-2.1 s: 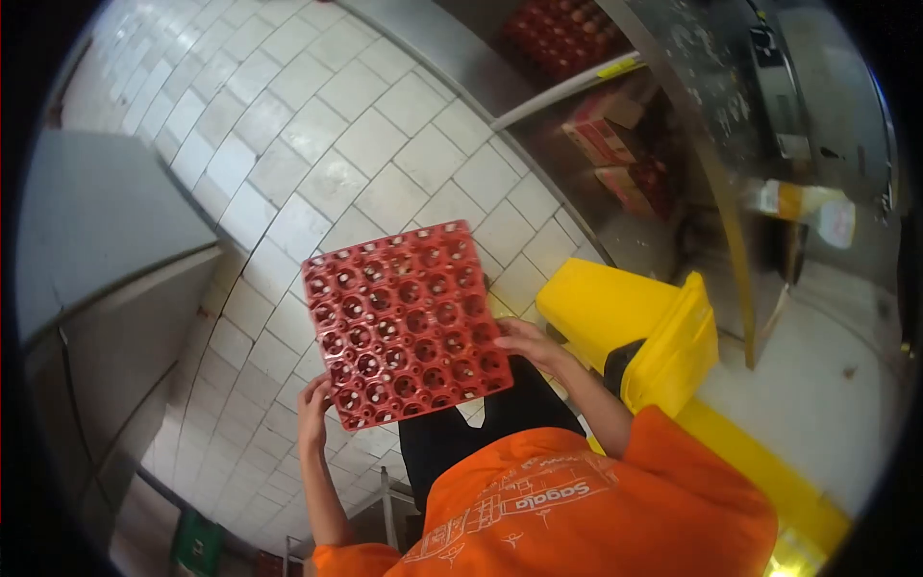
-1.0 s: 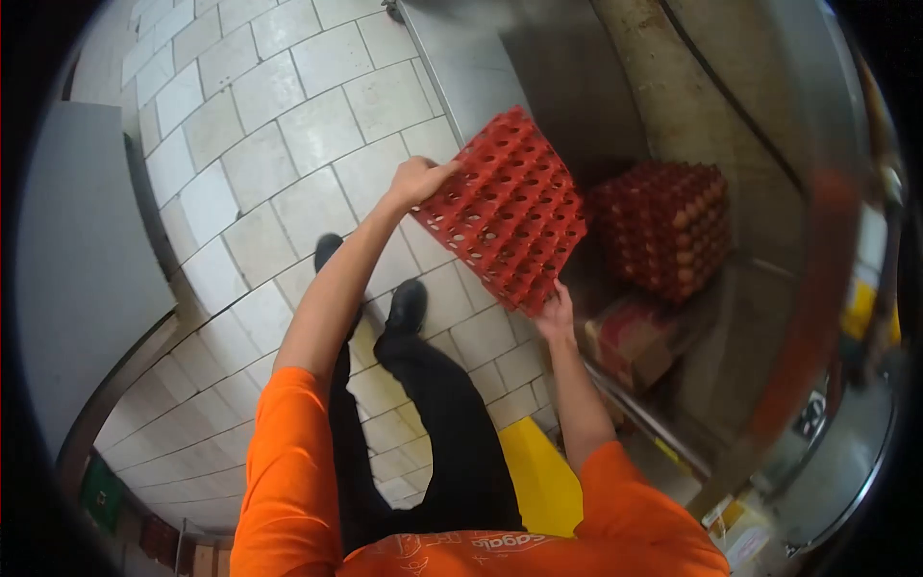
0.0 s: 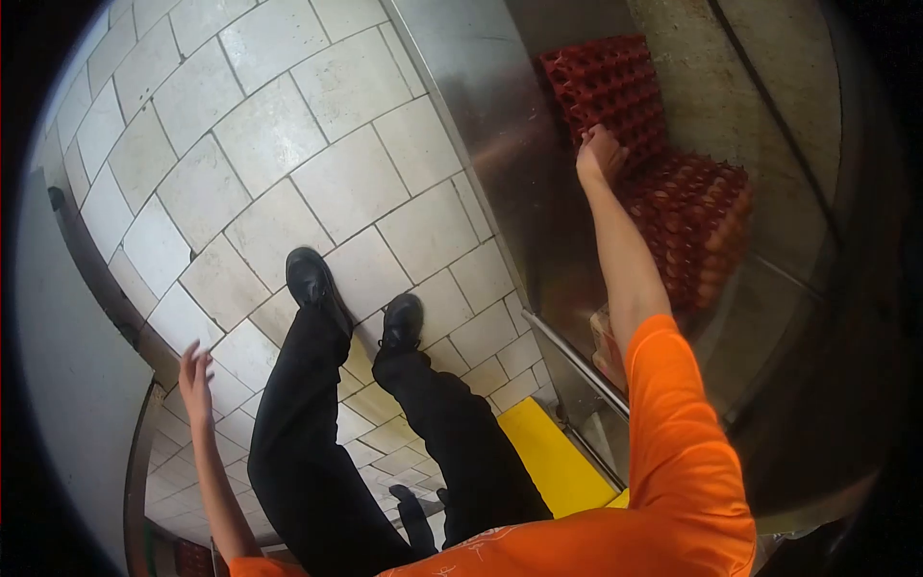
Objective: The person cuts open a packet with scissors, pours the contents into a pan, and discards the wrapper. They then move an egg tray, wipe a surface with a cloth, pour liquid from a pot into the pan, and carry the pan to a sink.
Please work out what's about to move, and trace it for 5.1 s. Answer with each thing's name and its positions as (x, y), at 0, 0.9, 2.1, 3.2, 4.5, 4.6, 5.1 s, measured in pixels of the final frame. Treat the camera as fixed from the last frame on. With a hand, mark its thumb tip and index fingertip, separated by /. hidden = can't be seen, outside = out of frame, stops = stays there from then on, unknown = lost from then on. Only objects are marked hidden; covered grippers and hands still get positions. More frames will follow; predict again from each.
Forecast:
grey rag: hidden hidden hidden (662, 397) (643, 402) (643, 398) (656, 394)
left hand: (203, 355)/(200, 340) (503, 553)/(504, 518) (615, 423)/(618, 414) (673, 393)/(676, 387) (628, 430)/(630, 424) (633, 425)/(633, 419) (665, 426)/(664, 419)
right hand: (589, 133)/(593, 134) (497, 499)/(509, 480) (412, 520)/(405, 518) (396, 518)/(390, 516) stops

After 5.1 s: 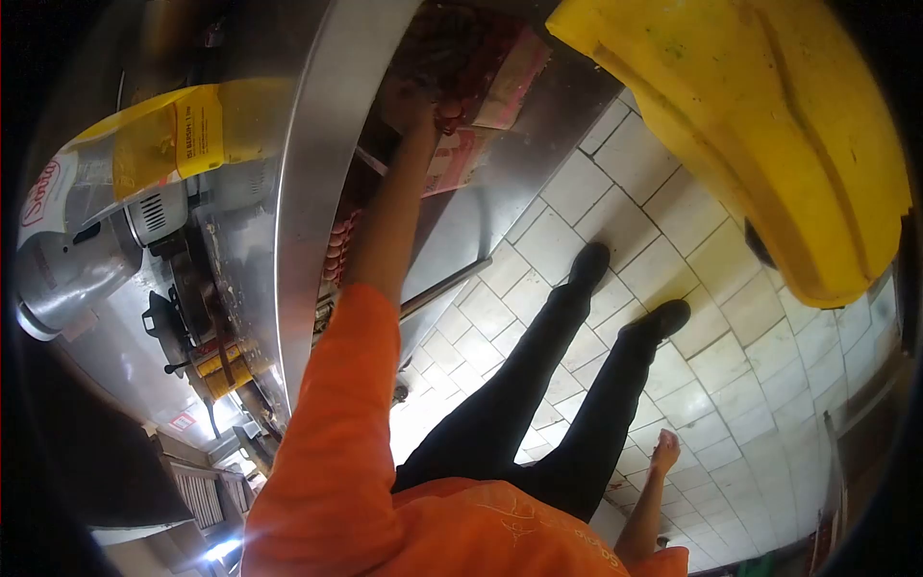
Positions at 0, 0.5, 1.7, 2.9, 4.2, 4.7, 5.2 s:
open cardboard box: (433, 159) (433, 159) (410, 161) (391, 147) (405, 160) (398, 160) (394, 165)
closed cardboard box: (508, 79) (508, 79) (508, 79) (508, 79) (510, 75) (498, 94) (455, 58)
left hand: (413, 83)/(415, 85) (403, 169)/(387, 193) (390, 182)/(373, 178) (432, 162)/(425, 156) (413, 191)/(409, 179) (422, 178)/(416, 170) (425, 176)/(412, 169)
right hand: (664, 434)/(663, 432) (680, 438)/(668, 441) (669, 425)/(664, 423) (442, 116)/(446, 113) (482, 121)/(487, 126) (521, 62)/(518, 58) (497, 53)/(512, 38)

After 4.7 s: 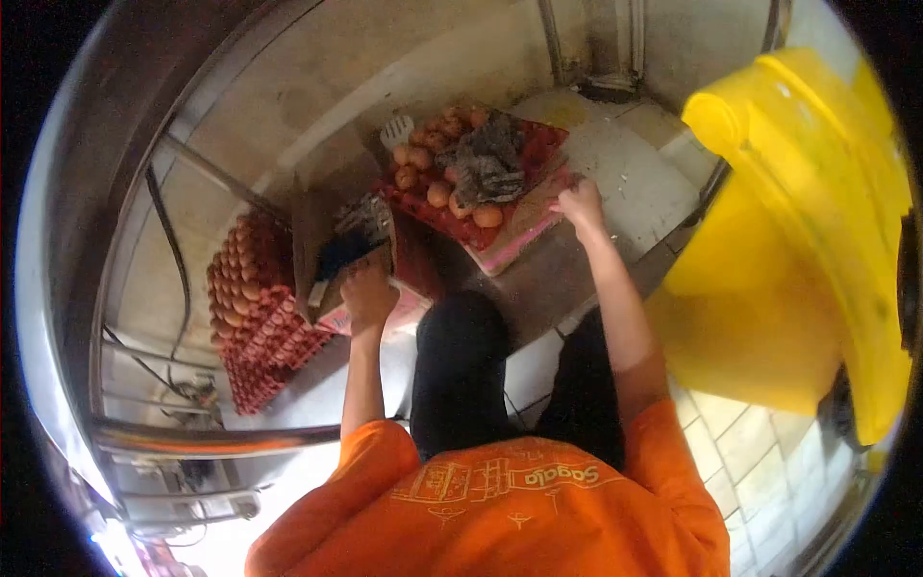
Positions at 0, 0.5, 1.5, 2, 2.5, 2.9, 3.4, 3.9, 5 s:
red tray partly filled with eggs: (473, 170) (469, 172) (469, 176) (495, 130) (631, 126) (629, 185) (605, 157) (581, 131) (560, 135)
open cardboard box: (361, 252) (356, 256) (353, 243) (353, 243) (353, 243) (353, 243) (353, 243) (353, 243) (367, 297)
closed cardboard box: (512, 224) (480, 179) stops
left hand: (380, 283)/(378, 270) (387, 281)/(376, 266) (425, 218)/(413, 210) (448, 174)/(440, 161) (569, 109)/(578, 118) (589, 157)/(577, 142) (566, 176)/(568, 157) (560, 201)/(555, 167) (397, 274)/(370, 261)
right hand: (558, 194)/(555, 190) (531, 179)/(548, 173) (540, 173)/(546, 152) (574, 151)/(592, 132) (670, 170)/(668, 169) (664, 216)/(674, 218) (633, 182)/(651, 180) (607, 156)/(617, 150) (404, 151)/(411, 134)

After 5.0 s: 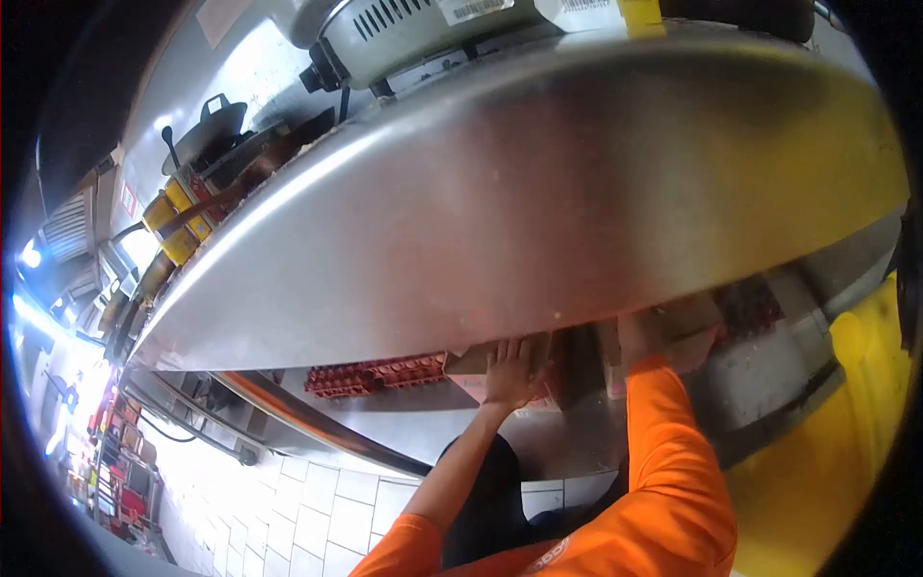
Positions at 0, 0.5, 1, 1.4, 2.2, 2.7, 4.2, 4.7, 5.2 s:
open cardboard box: (505, 368) (510, 329) (506, 322) (506, 322) (506, 322) (506, 322) (515, 326) (527, 327) (541, 318)
closed cardboard box: (666, 335) (666, 335) (666, 335) (666, 335) (666, 335) (666, 335) (644, 313) stops
blue bag bundle with white utensils: (495, 318) (495, 318) (495, 318) (499, 317) (568, 252) (647, 269) (635, 269) stops
small clear packet with label: hidden (616, 274) (627, 293) (564, 238) hidden hidden hidden hidden hidden
left hand: (549, 364)/(529, 341) (553, 364)/(533, 343) (528, 338)/(513, 324) (484, 331)/(478, 324) (539, 281)/(539, 282) (610, 307)/(589, 292) (457, 354)/(458, 329) (494, 377)/(500, 347) (497, 375)/(500, 340)
right hand: (590, 253)/(600, 240) (611, 278)/(613, 276) (633, 291)/(633, 285) (581, 235)/(590, 220) (547, 316)/(547, 308) (657, 294)/(651, 303) (709, 302)/(720, 288) (710, 314)/(714, 313) (726, 319)/(729, 314)

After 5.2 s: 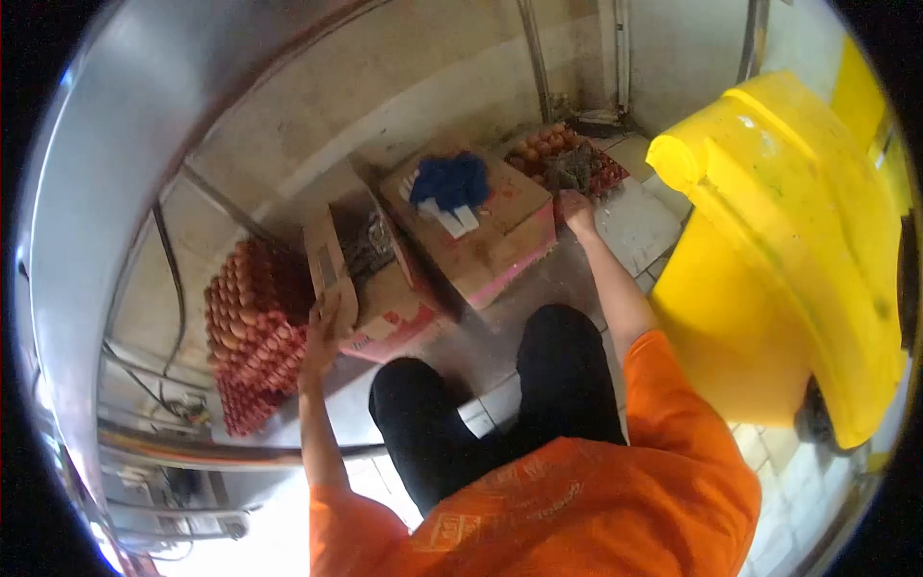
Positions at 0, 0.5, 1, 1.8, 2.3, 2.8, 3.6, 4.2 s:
grey rag: (575, 169) (573, 167) (502, 97) (498, 87) (551, 115) (577, 159) (574, 167) (574, 167)
right hand: (561, 195)/(564, 190) (581, 185)/(589, 182) (509, 39)/(514, 37) outside/(512, 1) (553, 59)/(558, 56) (545, 160)/(554, 158) (535, 196)/(546, 191) (536, 203)/(552, 186)

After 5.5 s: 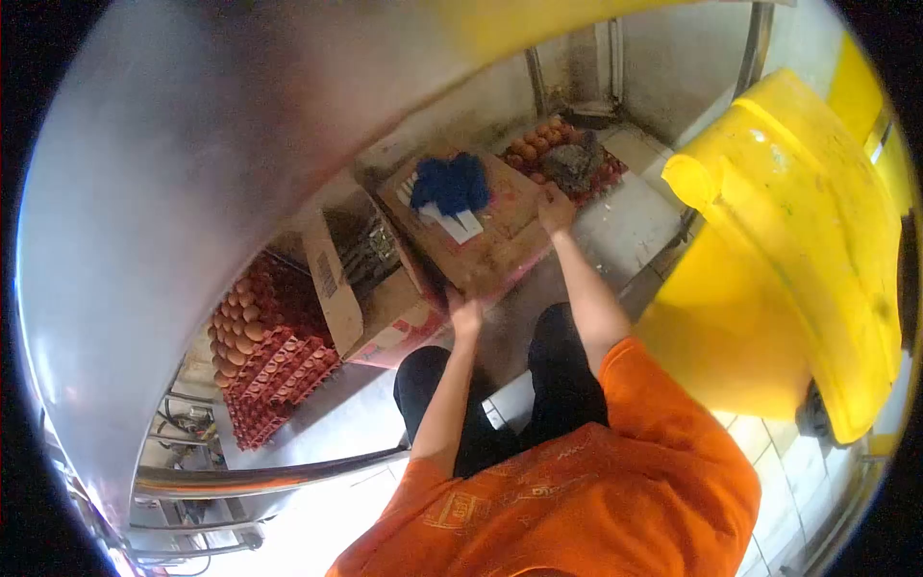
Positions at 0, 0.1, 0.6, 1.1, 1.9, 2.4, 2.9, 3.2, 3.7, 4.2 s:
open cardboard box: (368, 274) (368, 274) (368, 274) (368, 274) (367, 287) (380, 286) (396, 313) stops
closed cardboard box: (469, 224) (465, 222) (468, 218) (466, 218) (475, 216) (487, 222) (487, 222) (487, 222) hidden hidden
left hand: (472, 279)/(453, 273) (465, 270)/(456, 269) (434, 272)/(426, 269) (431, 267)/(429, 261) (347, 335)/(333, 333) (364, 325)/(339, 334) (362, 504)/(363, 502) outside outside outside
right hand: (539, 186)/(547, 185) (538, 189)/(547, 188) (544, 208)/(548, 210) (543, 196)/(547, 198) (451, 249)/(449, 234) (416, 291)/(429, 281) (391, 470)/(387, 457) (363, 519)/(362, 510) (331, 394)/(324, 378) (338, 371)/(334, 362)

